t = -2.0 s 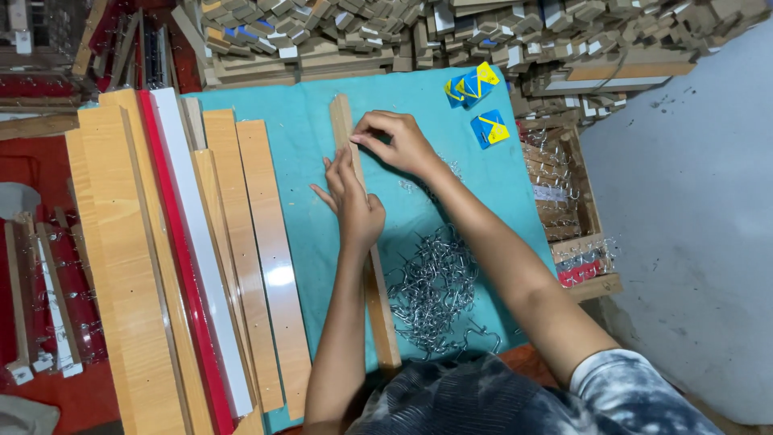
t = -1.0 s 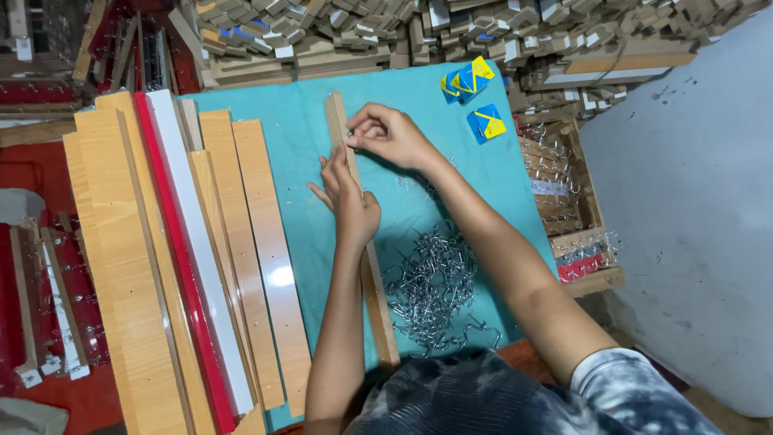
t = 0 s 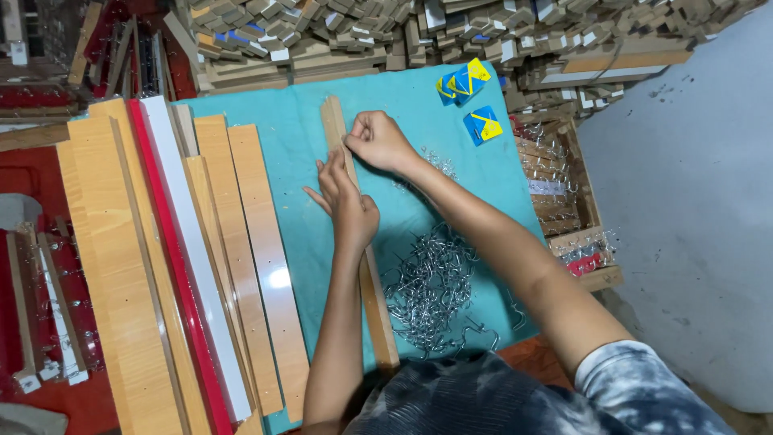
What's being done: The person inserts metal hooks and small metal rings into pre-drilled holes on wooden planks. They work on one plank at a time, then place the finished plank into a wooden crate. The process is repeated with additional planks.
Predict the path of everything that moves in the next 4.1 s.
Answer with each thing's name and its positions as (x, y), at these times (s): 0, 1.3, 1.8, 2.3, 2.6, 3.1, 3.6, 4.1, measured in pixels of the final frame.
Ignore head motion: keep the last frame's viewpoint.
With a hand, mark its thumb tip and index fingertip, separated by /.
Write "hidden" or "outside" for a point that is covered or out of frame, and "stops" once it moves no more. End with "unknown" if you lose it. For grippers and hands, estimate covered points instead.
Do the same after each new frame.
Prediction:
light wooden plank: (358, 231) (362, 230) (361, 231) (358, 232) (360, 230) (346, 214) (349, 188) (352, 189)
small metal screw ring: (345, 139) hidden hidden hidden hidden (343, 109) stops
left hand: (361, 206)/(340, 151) (357, 206)/(342, 148) (361, 208)/(342, 151) (362, 206)/(343, 152) (363, 206)/(343, 149) (348, 178)/(330, 129) (359, 202)/(341, 171) (402, 322)/(359, 273)
right hand: (348, 139)/(354, 142) (346, 136)/(356, 151) (346, 138)/(353, 155) (347, 140)/(356, 135) (343, 136)/(360, 149) (424, 164)/(419, 159) stops

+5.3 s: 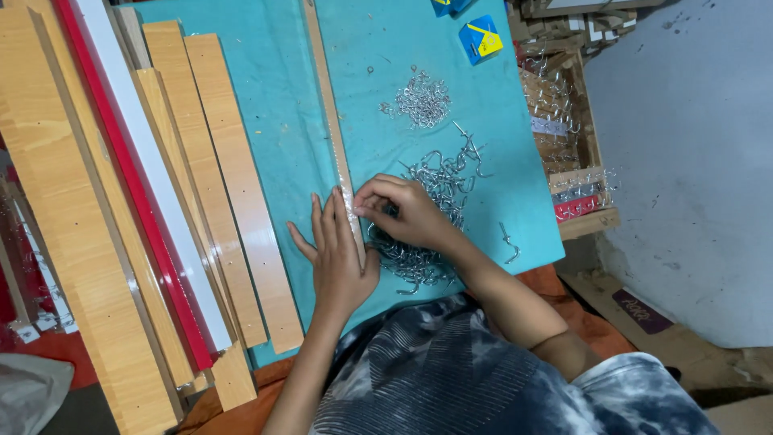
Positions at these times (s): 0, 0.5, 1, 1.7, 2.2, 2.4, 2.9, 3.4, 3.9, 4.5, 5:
small metal screw ring: (355, 210) (355, 214) (354, 229) (352, 221) (352, 225) (349, 217) stops
right hand: (354, 212)/(351, 206) (353, 216)/(355, 214) (353, 235)/(356, 215) (353, 224)/(348, 214) (347, 231)/(354, 222) (349, 218)/(351, 218) (349, 222)/(352, 215) (347, 219)/(361, 224) (350, 220)/(361, 218) (354, 219)/(357, 214) (346, 217)/(359, 221)

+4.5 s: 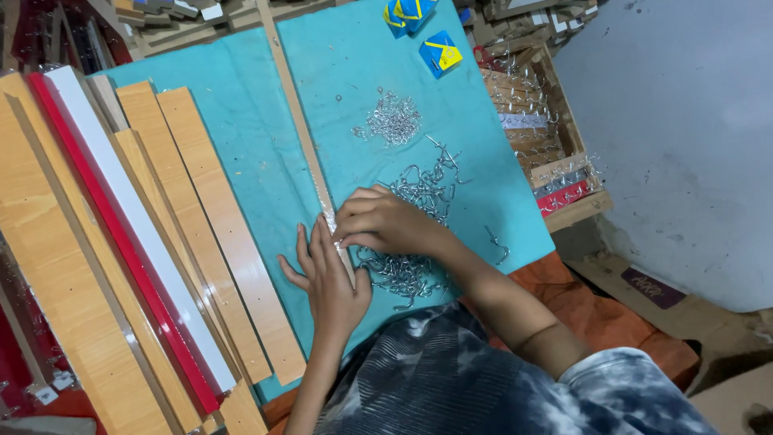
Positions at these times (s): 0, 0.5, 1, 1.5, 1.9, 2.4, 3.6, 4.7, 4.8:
light wooden plank: (308, 145) (309, 149) (308, 151) (311, 149) (312, 146) (302, 147) (303, 166) (295, 164) (295, 164)
bunch of metal hooks: hidden hidden hidden hidden hidden hidden (403, 177) (356, 184) (355, 177)
left hand: (354, 275)/(321, 219) (351, 278)/(322, 218) (353, 274)/(319, 218) (352, 276)/(319, 217) (354, 273)/(322, 218) (342, 267)/(305, 223) (343, 265)/(316, 226) (369, 201)/(329, 158) (359, 191)/(348, 162)
right hand: (336, 245)/(339, 240) (331, 243)/(344, 246) (331, 247)/(344, 238) (335, 249)/(344, 240) (331, 248)/(335, 243) (437, 255)/(442, 197) (404, 184)/(408, 173) (362, 185)/(350, 168) (360, 181)/(345, 164)

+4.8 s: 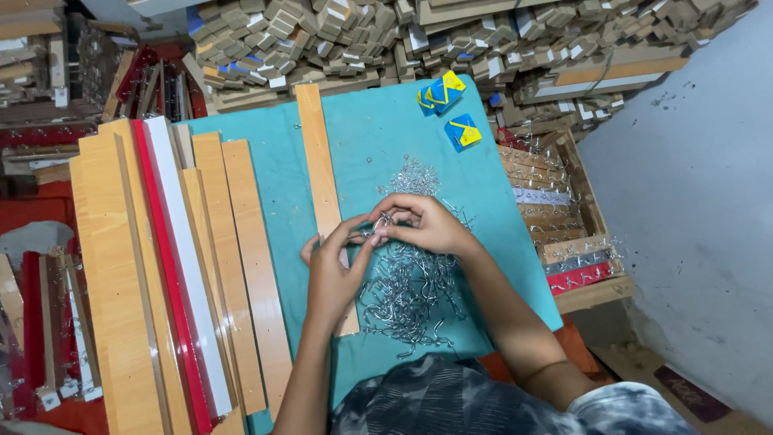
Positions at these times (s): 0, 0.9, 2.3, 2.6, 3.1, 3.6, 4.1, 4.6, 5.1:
bunch of metal hooks: (376, 230) (304, 219) (285, 231) (287, 226) (312, 231) (323, 232) (322, 231) (319, 230) (313, 233)
metal hook: hidden (365, 212) hidden hidden (324, 197) stops
left hand: (377, 242)/(371, 215) (302, 227)/(306, 216) (285, 236)/(288, 227) (288, 233)/(291, 226) (310, 236)/(311, 230) (319, 237)/(321, 230) (318, 236)/(313, 230) (314, 234)/(312, 230) (308, 237)/(306, 231)
right hand: (379, 234)/(369, 218) (362, 209)/(358, 207) (322, 196)/(308, 202) (320, 210)/(302, 199) (326, 241)/(321, 236) (335, 239)/(330, 231) (338, 241)/(332, 236) (332, 243)/(324, 236) (330, 235)/(322, 222)

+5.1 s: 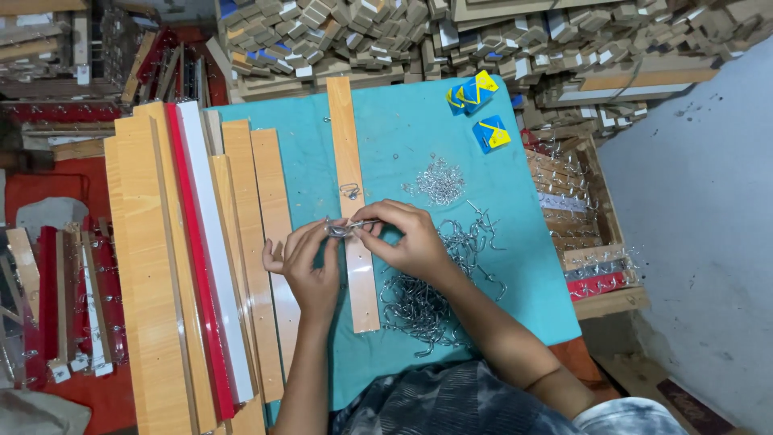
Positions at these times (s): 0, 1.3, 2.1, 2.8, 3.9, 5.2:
bunch of metal hooks: (341, 228) (317, 222) (328, 217) hidden hidden hidden
metal hook: hidden (372, 245) (362, 256) (367, 280) stops
left hand: (335, 232)/(333, 226) (317, 227)/(319, 219) (333, 226)/(332, 214) (366, 322)/(357, 278) (334, 291)/(336, 275) (372, 253)/(364, 220)
right hand: (358, 231)/(352, 218) (364, 249)/(366, 245) (358, 259)/(362, 254) (379, 303)/(382, 299) (382, 309)/(382, 311) (394, 274)/(389, 260)

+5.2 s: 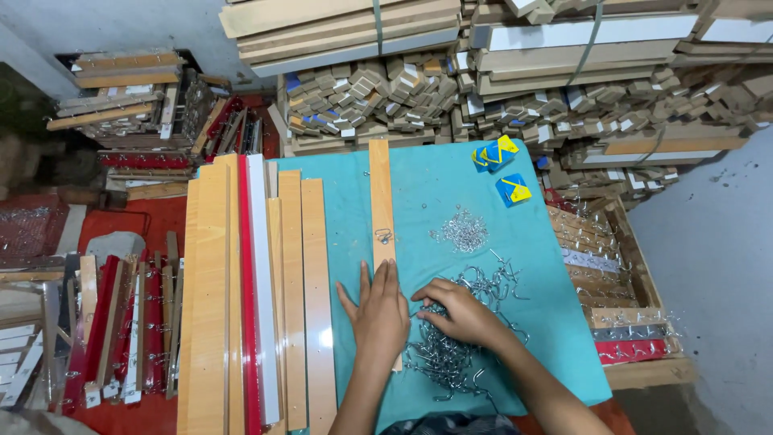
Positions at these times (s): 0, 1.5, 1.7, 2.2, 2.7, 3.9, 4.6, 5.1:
metal hook: (422, 307) (423, 230) (408, 214) (391, 198) (391, 196) (381, 200) stops
metal hook: hidden hidden hidden hidden hidden (418, 267) (387, 164) (387, 165)
left hand: (398, 293)/(392, 261) (393, 246)/(399, 226) (385, 238)/(374, 210) (387, 240)/(372, 212) (388, 242)/(375, 213) (382, 246)/(393, 228) (387, 255)/(395, 238) (388, 254)/(395, 237)
right hand: (417, 315)/(413, 301) (417, 232)/(416, 221) (405, 220)/(402, 206) (392, 197)/(391, 194) (390, 198)/(389, 195) (413, 266)/(416, 261) (387, 158)/(385, 154) (387, 158)/(386, 157)

